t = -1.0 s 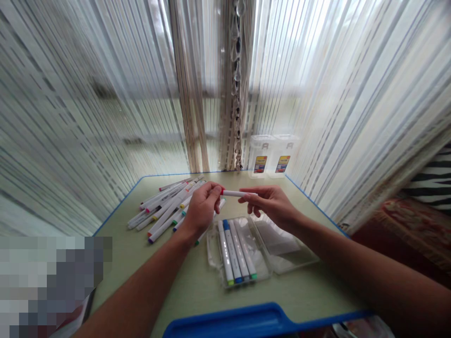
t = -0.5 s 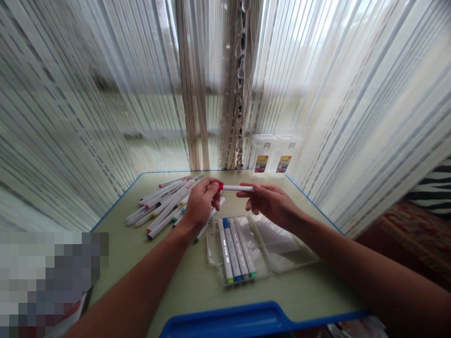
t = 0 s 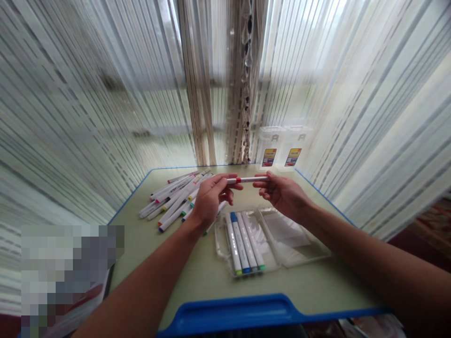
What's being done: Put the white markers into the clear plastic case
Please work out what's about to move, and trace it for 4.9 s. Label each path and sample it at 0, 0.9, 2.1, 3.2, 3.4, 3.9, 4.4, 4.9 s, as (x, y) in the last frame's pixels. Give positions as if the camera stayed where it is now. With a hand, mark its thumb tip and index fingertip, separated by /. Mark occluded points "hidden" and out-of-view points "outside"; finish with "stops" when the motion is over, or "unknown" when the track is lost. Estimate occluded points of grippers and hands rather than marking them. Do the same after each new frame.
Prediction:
white marker with red band: (248, 179) (247, 185) (248, 192) (245, 186) (243, 186) (239, 188) (238, 188) (249, 203)
left hand: (230, 179)/(239, 176) (239, 188)/(236, 188) (250, 196)/(247, 197) (238, 181)/(236, 190) (233, 178)/(235, 186) (225, 170)/(233, 182) (226, 172)/(231, 171) (251, 194)/(247, 184)
right hand: (267, 174)/(257, 176) (262, 176)/(255, 182) (252, 194)/(250, 195) (261, 181)/(248, 182) (258, 181)/(248, 184) (251, 192)/(250, 196) (251, 199)/(243, 200) (249, 209)/(241, 201)

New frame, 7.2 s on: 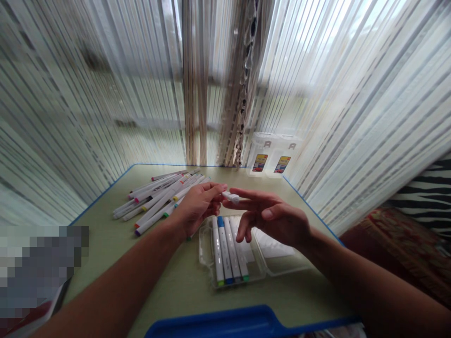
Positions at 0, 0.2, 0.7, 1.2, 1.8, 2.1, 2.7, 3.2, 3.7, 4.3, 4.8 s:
white marker with red band: (231, 196) (231, 197) (231, 199) (230, 207) (242, 217) (244, 229) (247, 247) (247, 248) (248, 250) (246, 248) (247, 253)
left hand: (231, 188)/(227, 193) (234, 193)/(233, 197) (233, 192)/(232, 197) (232, 188)/(231, 194) (239, 195)/(235, 183) (243, 210)/(242, 212) (248, 228)/(240, 219) (249, 236)/(240, 211) (253, 248)/(245, 208) (229, 208)/(234, 210) (232, 214)/(235, 216)
right hand: (265, 221)/(231, 193) (266, 224)/(231, 192) (267, 226)/(233, 193) (265, 225)/(232, 202) (238, 210)/(233, 190) (237, 213)/(234, 199) (241, 226)/(238, 217) (244, 234)/(237, 218) (246, 240)/(236, 217) (243, 237)/(236, 216) (244, 226)/(235, 222)

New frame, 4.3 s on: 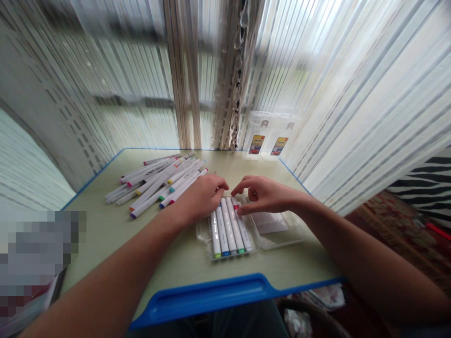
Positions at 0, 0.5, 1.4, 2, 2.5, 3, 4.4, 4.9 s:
left hand: (224, 190)/(230, 192) (228, 196)/(231, 197) (228, 196)/(232, 197) (228, 196)/(232, 196) (228, 196)/(232, 192) (228, 189)/(230, 188) (204, 147)/(204, 146) (157, 150)/(163, 141)
right hand: (239, 216)/(232, 197) (239, 206)/(231, 203) (242, 205)/(231, 205) (242, 222)/(233, 204) (242, 222)/(234, 203) (240, 186)/(240, 188) (243, 172)/(248, 184) (241, 175)/(246, 188)

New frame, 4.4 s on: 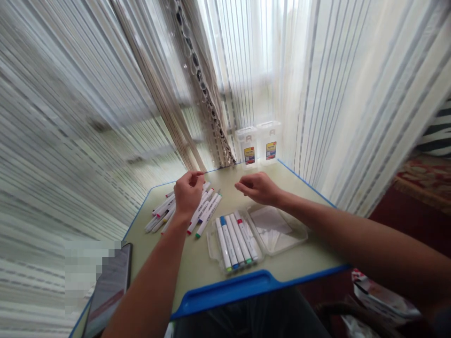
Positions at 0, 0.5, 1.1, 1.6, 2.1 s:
white marker with pale cap: hidden hidden hidden (166, 206) (214, 175)
left hand: (202, 174)/(204, 172) (173, 184)/(176, 176) (180, 187)/(181, 193) (182, 188)/(177, 194) (214, 183)/(213, 172)

